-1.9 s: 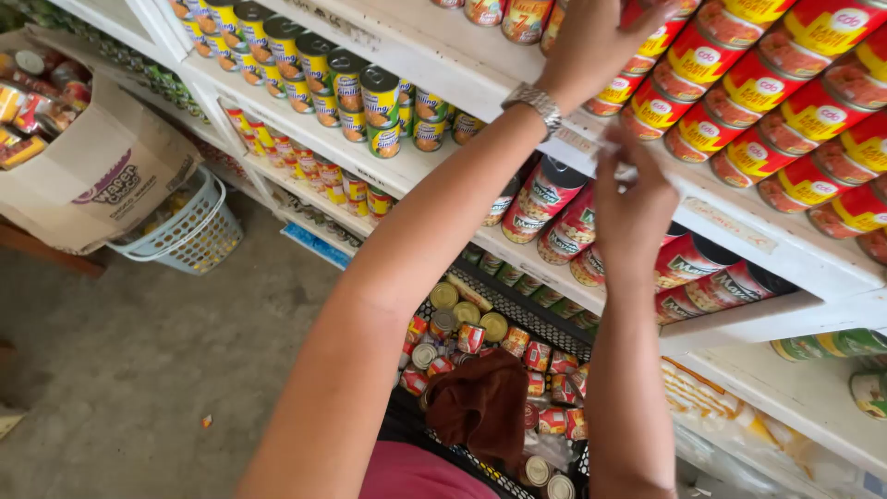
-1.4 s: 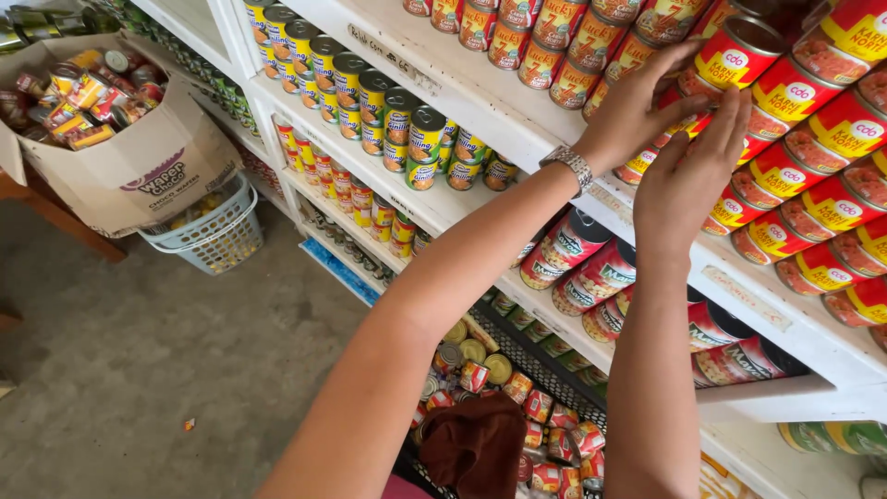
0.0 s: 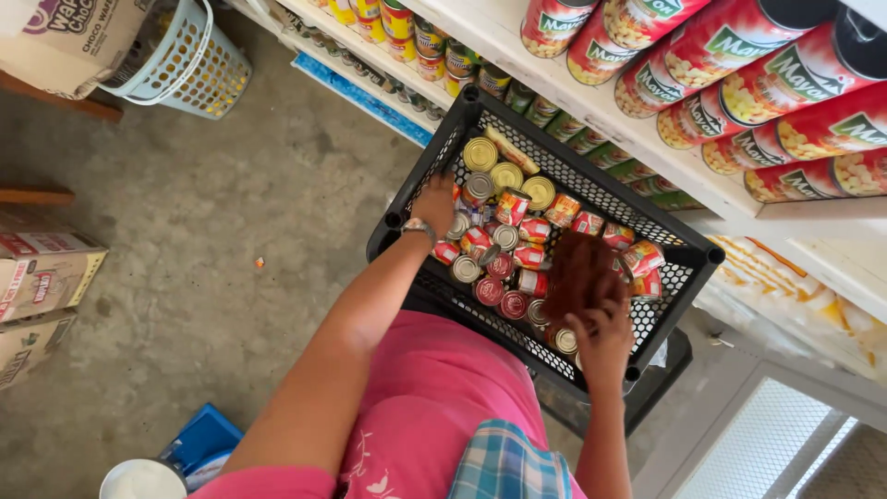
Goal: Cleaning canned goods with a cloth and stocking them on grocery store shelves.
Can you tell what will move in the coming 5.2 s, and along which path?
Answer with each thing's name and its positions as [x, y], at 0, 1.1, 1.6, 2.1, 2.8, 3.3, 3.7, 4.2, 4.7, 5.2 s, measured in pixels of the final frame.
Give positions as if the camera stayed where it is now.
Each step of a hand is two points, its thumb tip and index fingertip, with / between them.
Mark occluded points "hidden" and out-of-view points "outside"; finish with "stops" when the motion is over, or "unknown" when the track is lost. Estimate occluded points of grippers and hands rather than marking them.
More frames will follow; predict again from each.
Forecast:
brown cloth: [582, 277] [501, 301] [512, 303] [506, 275] [535, 290] [528, 278] [524, 300] [547, 272] [506, 260] [535, 294]
red and yellow corned beef can: hidden [481, 289] [517, 311] [459, 285] [494, 297] [495, 310] [516, 349] [483, 285] [474, 295] [483, 310]
left hand: [448, 194]/[450, 176] [496, 302]/[498, 273] [512, 316]/[506, 279] [484, 299]/[493, 251] [500, 305]/[506, 286] [492, 326]/[497, 274] [503, 332]/[524, 311] [507, 313]/[504, 253] [497, 328]/[491, 267] [494, 324]/[498, 279]
right hand: [567, 316]/[589, 316] [510, 317]/[523, 292] [551, 280]/[550, 270] [515, 299]/[511, 290] [528, 288]/[535, 284] [547, 288]/[541, 280] [566, 352]/[564, 333] [507, 298]/[519, 281] [488, 307]/[496, 291] [526, 309]/[526, 297]

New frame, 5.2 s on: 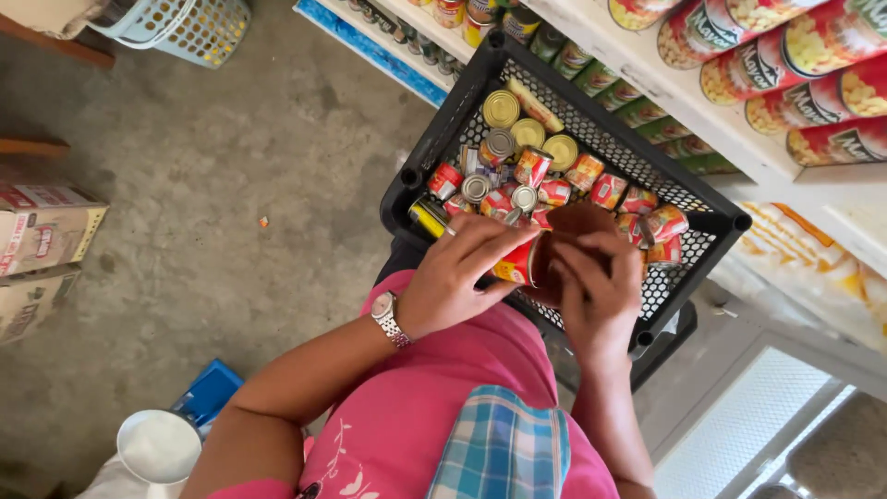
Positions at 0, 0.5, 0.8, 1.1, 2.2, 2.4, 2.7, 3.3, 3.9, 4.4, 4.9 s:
brown cloth: [571, 243] [576, 244] [595, 258] [570, 239] [582, 230] [542, 278] [586, 223] [525, 284] [557, 274] [550, 279] [506, 297]
red and yellow corned beef can: [514, 259] [513, 262] [504, 265] [505, 266] [507, 263] [494, 232] [543, 242] [513, 256] [541, 239] [524, 257] [490, 241]
left hand: [522, 275]/[534, 226] [519, 283]/[533, 236] [522, 274]/[531, 247] [522, 272]/[534, 252] [487, 225]/[513, 228] [463, 207]/[495, 210] [518, 227]/[541, 234] [499, 229]/[513, 216] [540, 281]/[527, 200] [533, 297]/[523, 217] [492, 219]/[508, 213]
right hand: [557, 261]/[558, 248] [532, 290]/[523, 282] [536, 280]/[530, 278] [532, 275]/[529, 272] [540, 258]/[542, 251] [518, 280]/[521, 274] [537, 293]/[529, 295] [545, 263]/[548, 258] [550, 273]/[553, 264] [565, 242]/[557, 235] [532, 231]/[531, 224]

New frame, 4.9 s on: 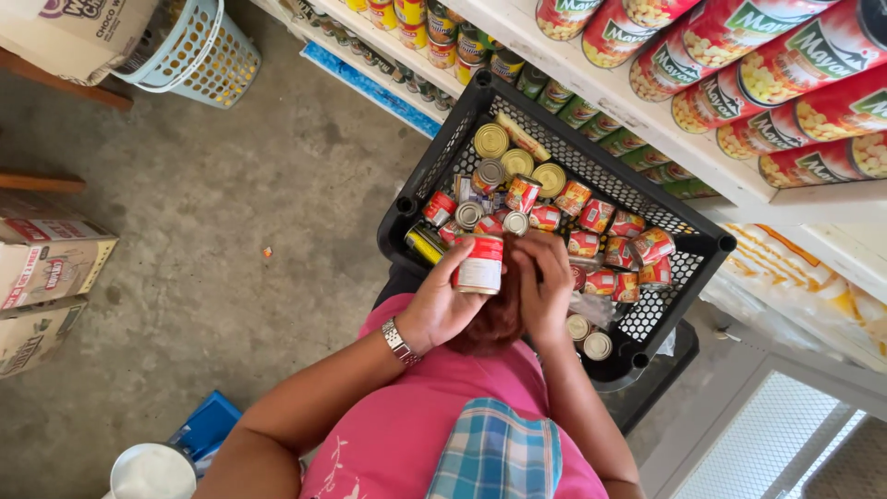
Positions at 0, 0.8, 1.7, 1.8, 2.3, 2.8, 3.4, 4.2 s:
brown cloth: [496, 316] [519, 256] [519, 258] [538, 251] [551, 274] [538, 283] [528, 308] [559, 263]
red and yellow corned beef can: [480, 263] [479, 268] [505, 288] [519, 294] [490, 247] [501, 262] [502, 269] [497, 286]
left hand: [480, 242]/[497, 237] [467, 233]/[494, 247] [509, 288]/[508, 243] [512, 309]/[513, 250] [476, 248]/[495, 243] [490, 266]/[498, 242] [517, 306]/[493, 242] [519, 308]/[517, 252]
right hand: [518, 252]/[517, 246] [498, 272]/[496, 269] [520, 268]/[518, 266] [534, 259]/[527, 258] [480, 304]/[483, 299] [537, 275]/[541, 269] [538, 271]/[532, 270] [527, 275]/[527, 270]

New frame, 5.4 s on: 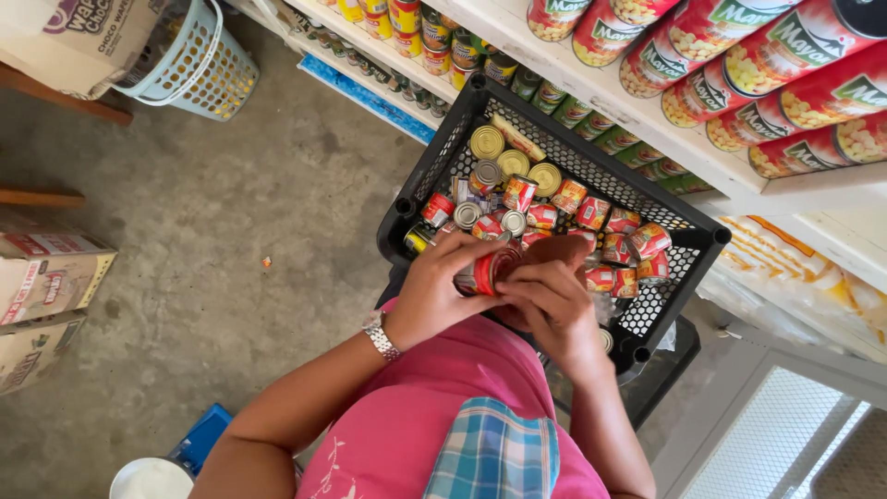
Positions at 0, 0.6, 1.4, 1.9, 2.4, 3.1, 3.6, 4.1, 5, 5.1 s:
brown cloth: [552, 258] [550, 263] [533, 255] [538, 263] [504, 242] [504, 242] [504, 242] [504, 242] [507, 288] [508, 286]
red and yellow corned beef can: [485, 273] [487, 286] [475, 277] [475, 194] outside hidden outside hidden hidden hidden
left hand: [511, 306]/[506, 245] [511, 319]/[505, 254] [489, 288]/[482, 245] [469, 184]/[477, 167] outside unknown
right hand: [510, 289]/[501, 283] [511, 283]/[505, 277] [504, 285]/[498, 281] [480, 218]/[490, 214] outside outside outside outside [489, 308]/[501, 290] [490, 308]/[502, 295]

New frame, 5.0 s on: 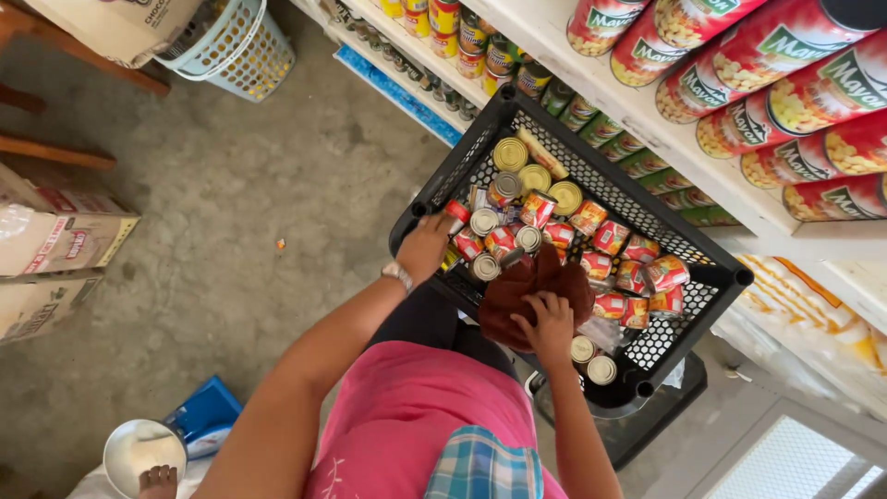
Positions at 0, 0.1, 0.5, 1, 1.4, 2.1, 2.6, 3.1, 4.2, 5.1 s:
brown cloth: [534, 294] [534, 292] [537, 292] [536, 261] [563, 267] [606, 296] [560, 327] [511, 294] [549, 272] [550, 309]
red and yellow corned beef can: [455, 215] [455, 215] [463, 200] [429, 281] [397, 324] [372, 327] [326, 326] [401, 335] [421, 452] [482, 411]
left hand: [448, 239]/[455, 220] [454, 225]/[456, 200] [468, 225]/[453, 190] [451, 231]/[485, 230] [449, 215]/[480, 218] [459, 225]/[494, 224] [449, 224]/[492, 222] [495, 258]/[516, 246] [521, 316]/[519, 252] [504, 305]/[534, 271]
right hand: [512, 312]/[526, 295] [513, 313]/[526, 300] [523, 328]/[525, 315] [571, 267]/[579, 268] [636, 267]/[635, 266] [620, 316]/[662, 306] [593, 319]/[595, 285] [506, 286]/[520, 286] [534, 293]/[543, 273] [527, 323]/[519, 319]

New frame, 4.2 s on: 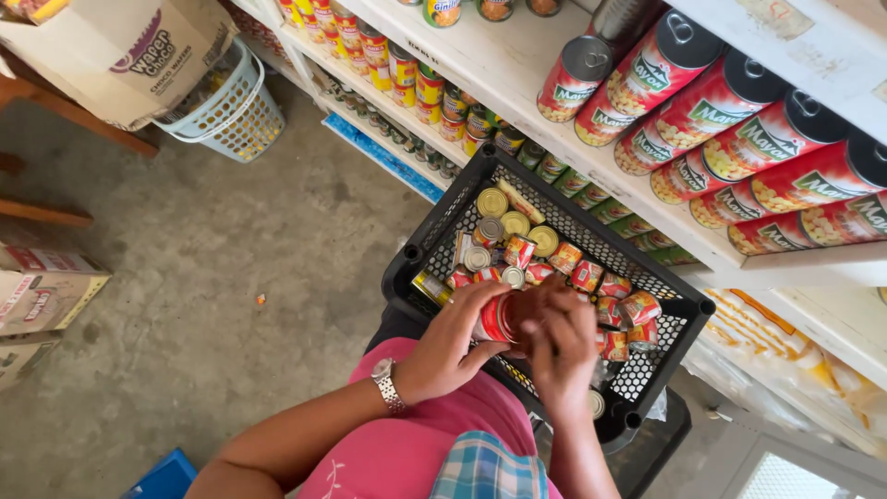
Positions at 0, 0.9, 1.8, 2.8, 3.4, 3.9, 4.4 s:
brown cloth: [538, 305] [539, 338] [558, 332] [544, 325] [542, 369] [555, 323] [572, 316]
red and yellow corned beef can: [496, 317] [516, 325] [519, 346] [538, 396] [520, 337] [511, 330] [511, 282]
left hand: [513, 346]/[511, 288] [496, 338]/[525, 304] [522, 353]/[532, 310] [517, 396]/[551, 370] [505, 344]/[532, 315] [523, 360]/[526, 307] [494, 281]/[516, 285]
right hand: [523, 328]/[530, 310] [517, 354]/[511, 350] [543, 334]/[546, 331] [594, 390]/[582, 377] [553, 326]/[560, 319] [550, 342]/[546, 330] [555, 356]/[565, 355]

